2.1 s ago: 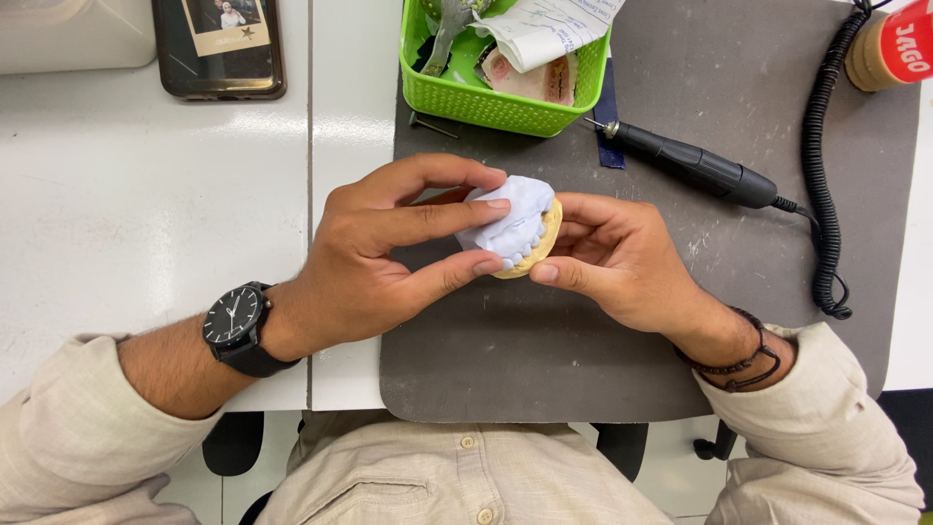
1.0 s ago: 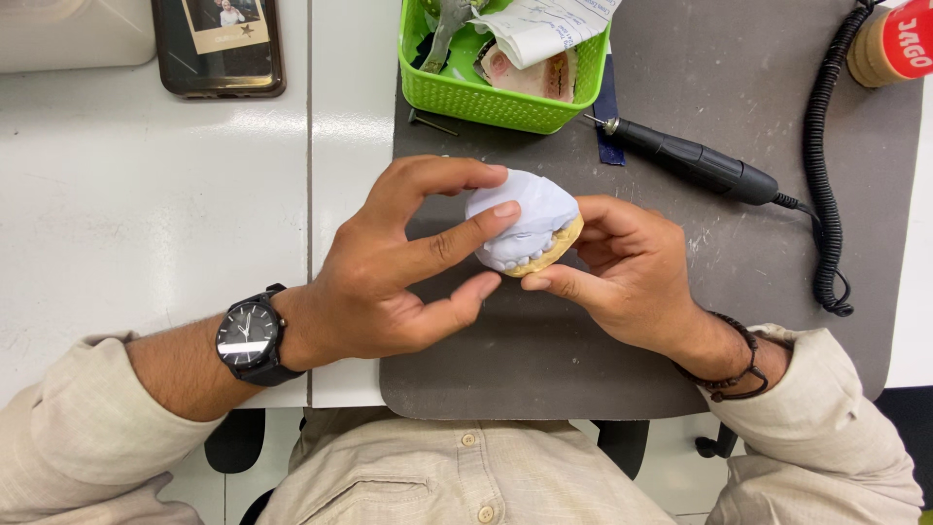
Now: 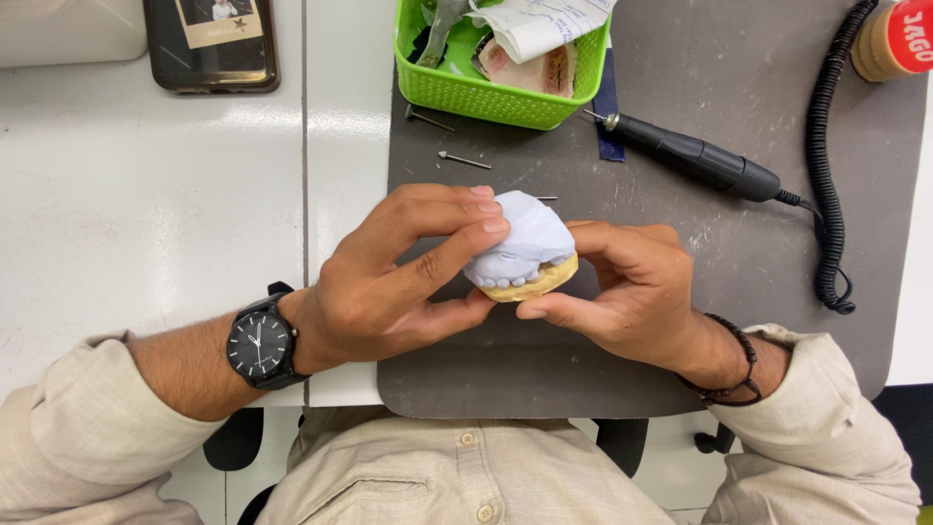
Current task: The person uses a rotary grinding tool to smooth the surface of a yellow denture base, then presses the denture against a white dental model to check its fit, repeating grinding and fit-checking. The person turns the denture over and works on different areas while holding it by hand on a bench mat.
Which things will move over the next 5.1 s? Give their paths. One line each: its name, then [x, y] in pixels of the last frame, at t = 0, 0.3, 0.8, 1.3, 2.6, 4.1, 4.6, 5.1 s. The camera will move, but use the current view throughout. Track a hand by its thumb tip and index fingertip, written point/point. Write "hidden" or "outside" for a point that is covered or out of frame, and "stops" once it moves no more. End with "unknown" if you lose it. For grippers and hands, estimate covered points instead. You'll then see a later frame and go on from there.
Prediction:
pale blue-white dental model: [519, 236] [516, 238] [523, 260] [527, 266] [518, 242] [415, 156] stops
yellow dental arch cast: [539, 284] [535, 289] [530, 309] [531, 312] [533, 286] [546, 262] [535, 264] [530, 273]
small ivory dental crown: hidden hidden hidden hidden hidden [556, 234] [525, 243] [515, 255]
left hand: [487, 294]/[504, 228] [490, 295]/[497, 220] [489, 314]/[506, 232] [491, 320]/[514, 236] [494, 299]/[511, 230] [498, 298]/[497, 266] [507, 334]/[491, 300] [504, 295]/[491, 266]
right hand: [528, 312]/[539, 247] [532, 315]/[550, 247] [537, 336]/[567, 259] [534, 343]/[568, 264] [542, 305]/[551, 243] [579, 233]/[541, 186] [548, 290]/[515, 215] [545, 300]/[512, 225]

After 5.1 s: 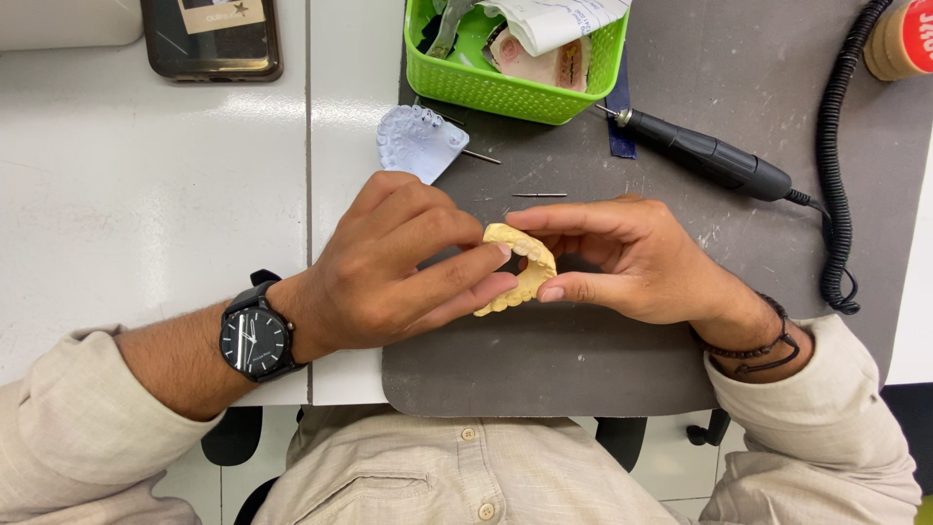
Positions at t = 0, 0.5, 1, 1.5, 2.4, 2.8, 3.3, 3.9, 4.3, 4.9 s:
yellow dental arch cast: [535, 265] [516, 286] [522, 252] stops
black rotary grinding tool: [703, 155] [703, 155] [671, 146] [665, 214] [613, 296] [600, 290] [639, 261] [645, 266] stops
small ivory dental crown: [516, 248] [501, 262] [501, 238] [519, 238] [542, 272] [537, 273] [537, 289] [541, 306] stops
left hand: [505, 288]/[493, 259] [490, 284]/[495, 266] [488, 255]/[511, 229] [501, 253]/[532, 225] [521, 290]/[544, 255] [523, 295]/[541, 256] [526, 316]/[539, 282] [527, 337]/[539, 302] stops
right hand: [545, 294]/[513, 218] [525, 303]/[492, 236] [635, 174]/[660, 120] [607, 211]/[632, 192] [549, 286]/[557, 262] [548, 303]/[563, 273] [515, 327]/[598, 276] [523, 348]/[610, 295] [521, 345]/[620, 297] [524, 343]/[622, 298]

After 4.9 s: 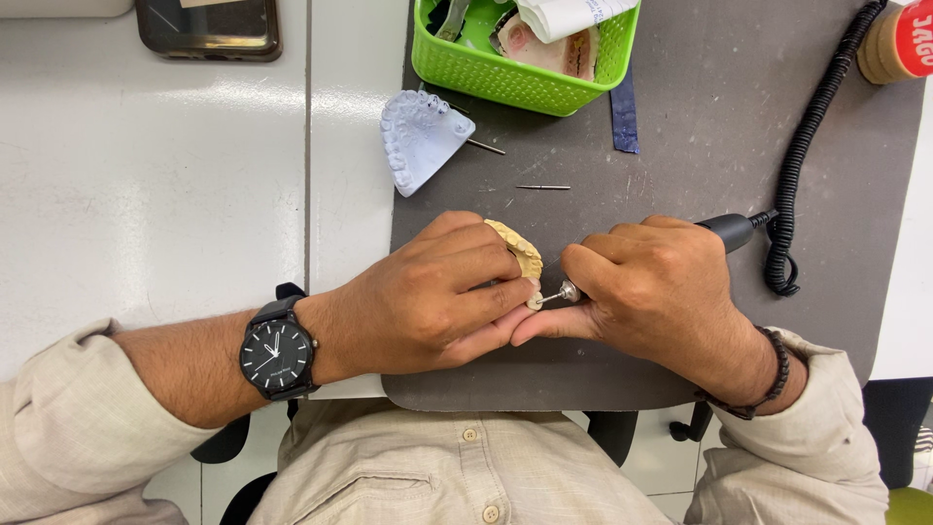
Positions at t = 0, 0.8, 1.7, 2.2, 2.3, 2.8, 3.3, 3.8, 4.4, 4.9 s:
black rotary grinding tool: [646, 262] [640, 267] [649, 268] [648, 268] [647, 269] [642, 269] [638, 274] [623, 311] [629, 280] [644, 271]
small ivory dental crown: [534, 302] [538, 309] [540, 312] [538, 312] [538, 312] [541, 315] [541, 325] [539, 291] [539, 309] [544, 322]
left hand: [521, 332]/[530, 298] [521, 340]/[544, 301] [518, 339]/[545, 305] [518, 339]/[546, 303] [517, 340]/[543, 303] [519, 341]/[547, 306] [523, 345]/[547, 318] [520, 315]/[546, 279] [510, 326]/[541, 293] [520, 333]/[549, 307]
right hand: [517, 339]/[615, 294] [513, 347]/[601, 296] [514, 348]/[613, 300] [510, 345]/[608, 300] [512, 347]/[606, 301] [509, 349]/[597, 300] [509, 356]/[599, 306] [546, 310]/[559, 284] [514, 358]/[598, 303] [510, 344]/[603, 303]

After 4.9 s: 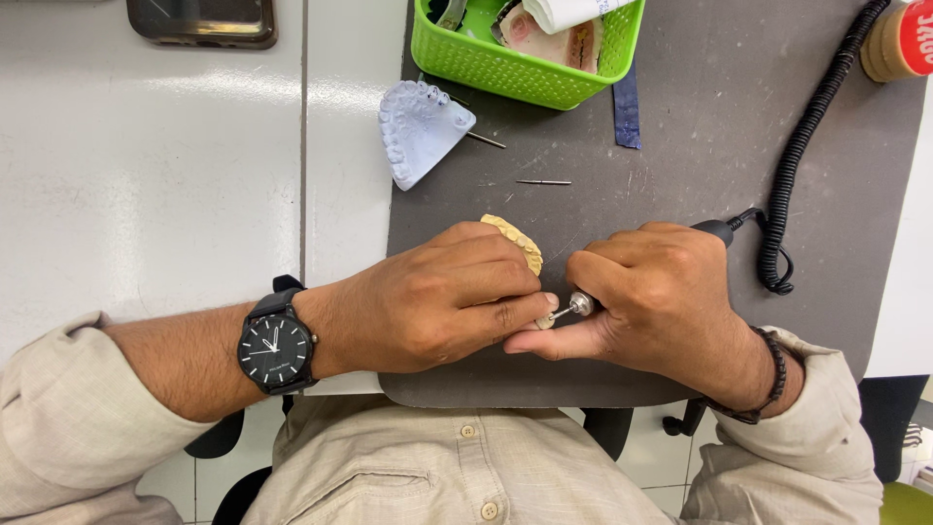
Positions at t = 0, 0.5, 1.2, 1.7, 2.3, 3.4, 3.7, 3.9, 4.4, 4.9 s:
black rotary grinding tool: [646, 270] [642, 271] [636, 279] [637, 279] [636, 280] [641, 280] [637, 282] [634, 283] [635, 284] [628, 293]
small ivory dental crown: [545, 321] [543, 322] [544, 331] [542, 329] [542, 330] [540, 329] [542, 337] [542, 338] [543, 340] [537, 284]
left hand: [521, 332]/[550, 305] [519, 333]/[549, 308] [521, 342]/[551, 315] [519, 343]/[548, 317] [519, 344]/[546, 317] [519, 345]/[543, 317] [516, 350]/[548, 323] [516, 352]/[550, 323] [515, 353]/[546, 325] [522, 307]/[526, 279]
right hand: [510, 342]/[605, 302] [509, 343]/[598, 304] [508, 352]/[595, 316] [510, 352]/[599, 315] [506, 350]/[593, 315] [506, 354]/[595, 315] [507, 355]/[595, 317] [506, 358]/[593, 320] [506, 359]/[595, 323] [541, 310]/[576, 284]

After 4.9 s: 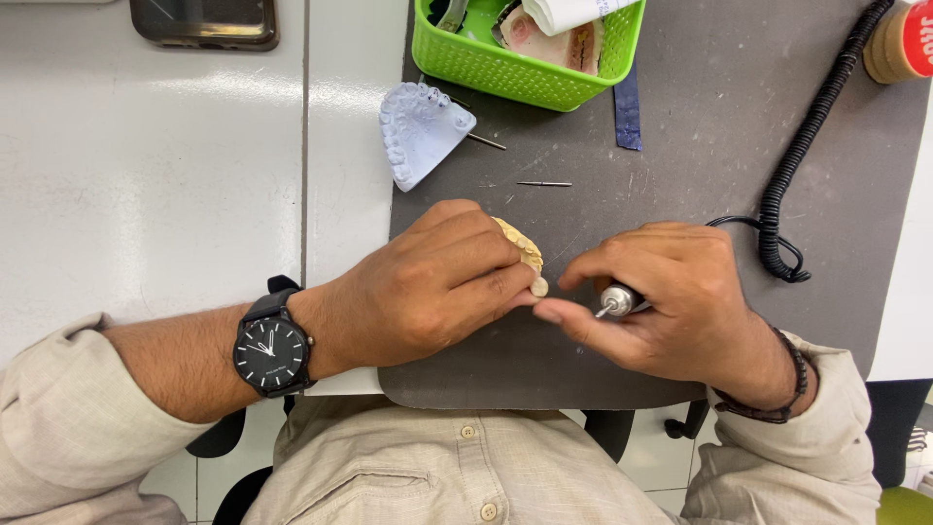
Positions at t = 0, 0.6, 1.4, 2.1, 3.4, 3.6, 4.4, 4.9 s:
black rotary grinding tool: [630, 296] [621, 301] [641, 274] [645, 279] [642, 286] stops
small ivory dental crown: [539, 287] [534, 269] [541, 330] [541, 331] [542, 337] stops
left hand: [524, 310]/[529, 281] [528, 287]/[534, 258] [520, 339]/[548, 315] [520, 346]/[544, 319] [518, 349]/[550, 326] [519, 348]/[554, 326] [520, 349]/[554, 327] [518, 351]/[543, 328]
right hand: [543, 312]/[579, 287] [542, 279]/[554, 259] [506, 354]/[595, 307] [507, 354]/[605, 315] [512, 351]/[599, 321] [513, 349]/[596, 321] [510, 357]/[593, 325] [513, 350]/[605, 324]

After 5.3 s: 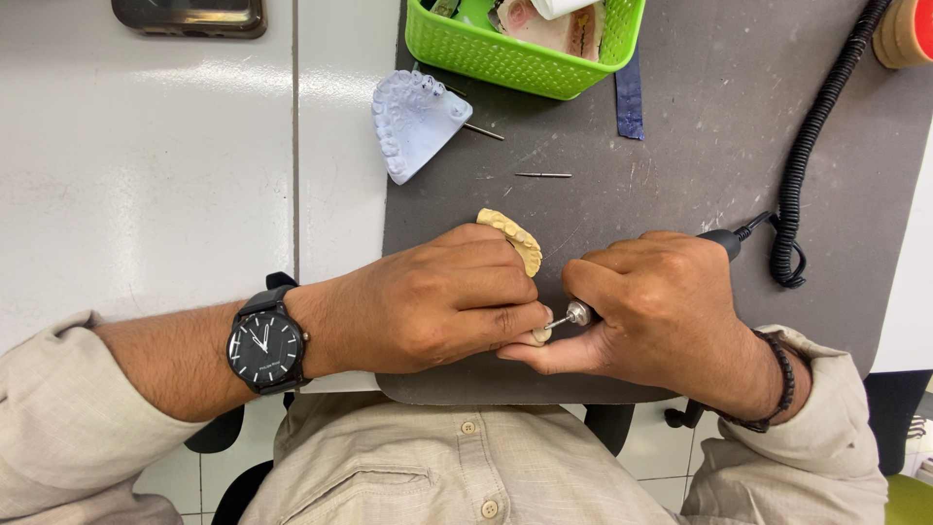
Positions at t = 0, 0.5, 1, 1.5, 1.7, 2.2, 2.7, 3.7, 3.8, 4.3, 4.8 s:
black rotary grinding tool: [647, 279] [646, 277] [644, 280] [645, 281] [646, 278] [610, 306] [631, 294] [611, 270] [605, 264] [645, 265] [641, 269]
small ivory dental crown: [541, 334] [540, 334] [543, 338] [543, 336] [542, 333] [542, 317] [547, 288] [536, 280] [534, 278] [539, 306] [540, 308]
left hand: [517, 346]/[542, 320] [512, 346]/[541, 320] [519, 343]/[556, 321] [515, 340]/[549, 318] [515, 341]/[546, 319] [517, 330]/[535, 305] [531, 321]/[543, 277] [525, 299]/[535, 266] [528, 303]/[534, 270] [515, 320]/[537, 297] [511, 320]/[536, 297]
right hand: [514, 341]/[600, 313] [511, 343]/[601, 312] [515, 340]/[599, 318] [515, 343]/[598, 313] [515, 339]/[598, 310] [523, 344]/[589, 314] [557, 297]/[561, 278] [556, 290]/[562, 264] [559, 287]/[564, 259] [509, 333]/[593, 289] [509, 338]/[585, 299]

